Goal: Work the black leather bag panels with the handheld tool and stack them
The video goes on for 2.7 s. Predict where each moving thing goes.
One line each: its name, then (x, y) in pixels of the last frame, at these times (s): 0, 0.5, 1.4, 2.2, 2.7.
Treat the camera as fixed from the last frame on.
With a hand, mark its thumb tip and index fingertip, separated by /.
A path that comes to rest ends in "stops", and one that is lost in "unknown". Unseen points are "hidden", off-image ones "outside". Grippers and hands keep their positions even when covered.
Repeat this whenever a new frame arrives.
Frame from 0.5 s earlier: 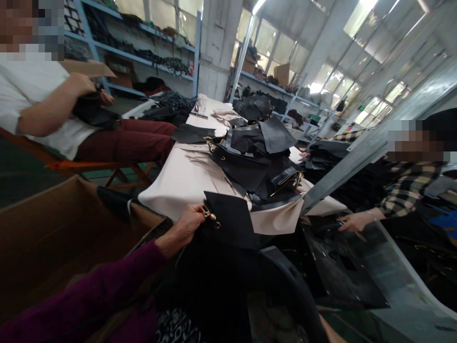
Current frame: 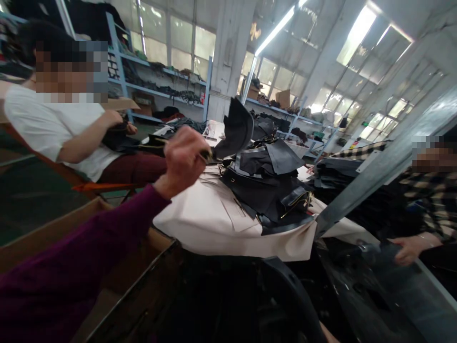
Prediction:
dark curved handheld tool: hidden (255, 256) (235, 231) (235, 225) (207, 206)
black leather bag panel with gold zipper: (225, 143) (207, 196) (205, 192) (212, 196) (194, 208)
left hand: (203, 148)/(207, 155) (198, 221)/(211, 212) (198, 221)/(209, 212) (175, 188)/(177, 194) (179, 193)/(181, 198)

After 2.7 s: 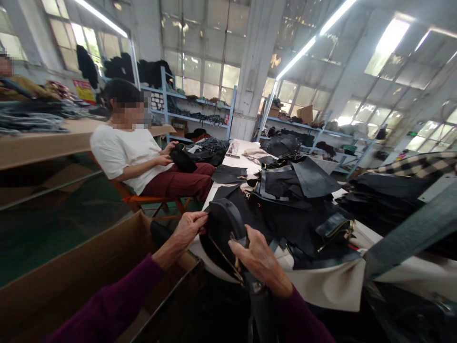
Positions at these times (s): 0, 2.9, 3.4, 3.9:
dark curved handheld tool: (239, 233) hidden hidden (290, 265)
black leather bag panel with gold zipper: (294, 181) (290, 185) (293, 183) (270, 224)
left hand: (212, 217)/(212, 222) (267, 170)/(265, 171) (273, 169)/(272, 169) (244, 226)/(246, 218)

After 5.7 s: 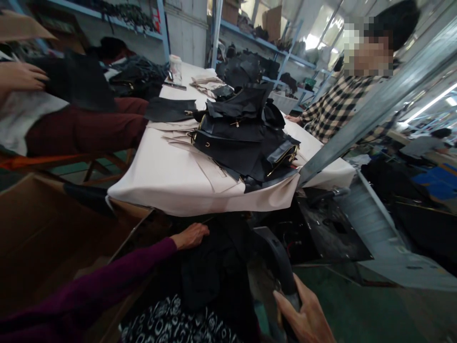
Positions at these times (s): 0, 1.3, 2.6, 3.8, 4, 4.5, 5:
dark curved handheld tool: (281, 267) (262, 294) (246, 279) (248, 267) (261, 248) (229, 244) (261, 262)
black leather bag panel with gold zipper: (214, 262) (209, 259) (206, 262) (198, 265) (205, 261) (197, 280) (175, 277)
left hand: (203, 233)/(210, 234) (214, 218)/(220, 210) (205, 225)/(214, 219) (202, 219)/(205, 211) (208, 220)/(211, 212) (213, 227)/(221, 219) (184, 227)/(206, 205)
right hand: (276, 288)/(274, 288) (265, 331)/(262, 319) (246, 316)/(246, 312) (246, 304)/(246, 301) (252, 273)/(254, 273) (227, 270)/(230, 269) (256, 292)/(256, 293)

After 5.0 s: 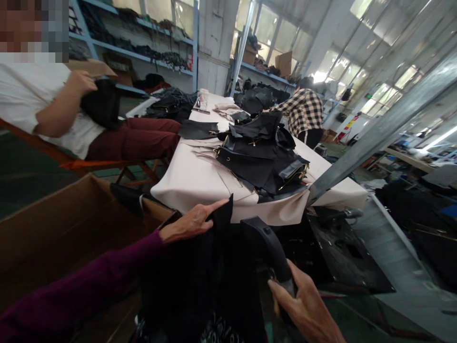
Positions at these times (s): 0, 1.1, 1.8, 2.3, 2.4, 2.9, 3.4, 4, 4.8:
dark curved handheld tool: (275, 255) (250, 260) (263, 252) (272, 263) (284, 268) (325, 328) (282, 313) (280, 311) (266, 283)
black leather bag panel with gold zipper: (204, 262) (232, 279) (228, 266) (236, 268) (237, 268) (239, 250) (237, 270) (235, 263) (229, 270)
left hand: (212, 222)/(229, 206) (221, 231)/(215, 245) (218, 233)/(217, 237) unknown
right hand: (271, 279)/(271, 281) (248, 277)/(250, 278) (258, 273)/(258, 274) (269, 290)/(267, 289) (280, 296)/(278, 293) outside outside (285, 337)/(284, 337) (267, 301)/(268, 304)

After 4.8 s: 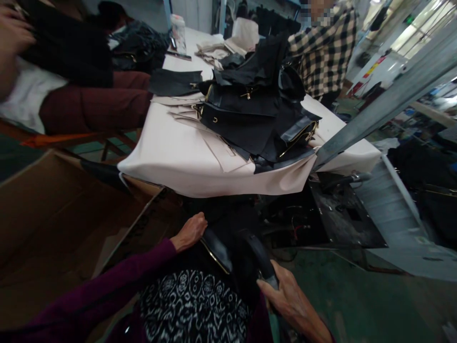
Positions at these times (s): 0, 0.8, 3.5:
dark curved handheld tool: (261, 260) (253, 243) (248, 151)
black leather bag panel with gold zipper: (225, 243) (223, 238) (178, 132)
left hand: (205, 224)/(203, 231) (203, 228)/(203, 232) (129, 85)/(124, 85)
right hand: (262, 278)/(263, 281) (254, 260)/(255, 263) (245, 169)/(249, 170)

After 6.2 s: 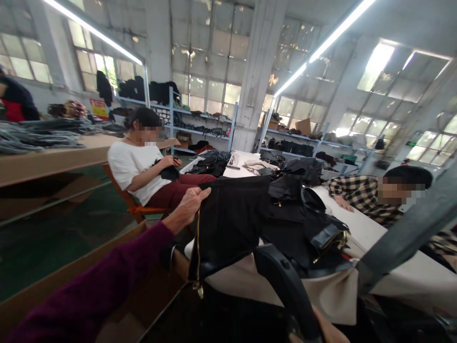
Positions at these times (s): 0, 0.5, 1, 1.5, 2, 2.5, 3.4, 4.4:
dark curved handheld tool: hidden (297, 258) (291, 254) (302, 258) (350, 278) (326, 289) (307, 295) (263, 288)
black leather bag panel with gold zipper: hidden (234, 256) (230, 268) (232, 266) (237, 225) (231, 206) (231, 228) (231, 229)

